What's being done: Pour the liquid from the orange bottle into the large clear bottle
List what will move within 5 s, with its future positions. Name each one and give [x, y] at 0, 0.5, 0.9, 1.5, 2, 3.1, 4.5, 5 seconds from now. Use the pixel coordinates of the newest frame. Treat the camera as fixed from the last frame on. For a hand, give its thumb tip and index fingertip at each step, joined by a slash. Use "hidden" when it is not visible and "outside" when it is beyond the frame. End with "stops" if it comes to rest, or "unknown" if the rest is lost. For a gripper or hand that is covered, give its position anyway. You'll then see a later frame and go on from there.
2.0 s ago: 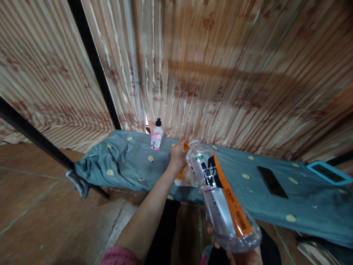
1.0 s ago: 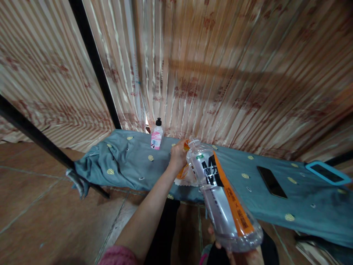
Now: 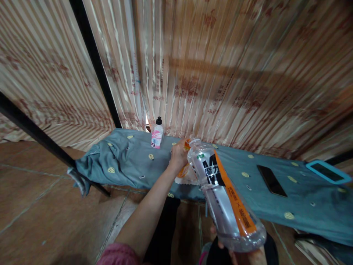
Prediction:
right hand: [247, 235]/[233, 209] [247, 237]/[237, 208] [247, 240]/[237, 210] [246, 235]/[237, 208] [249, 235]/[237, 206] [247, 237]/[237, 206] [250, 233]/[239, 206] [248, 228]/[235, 205]

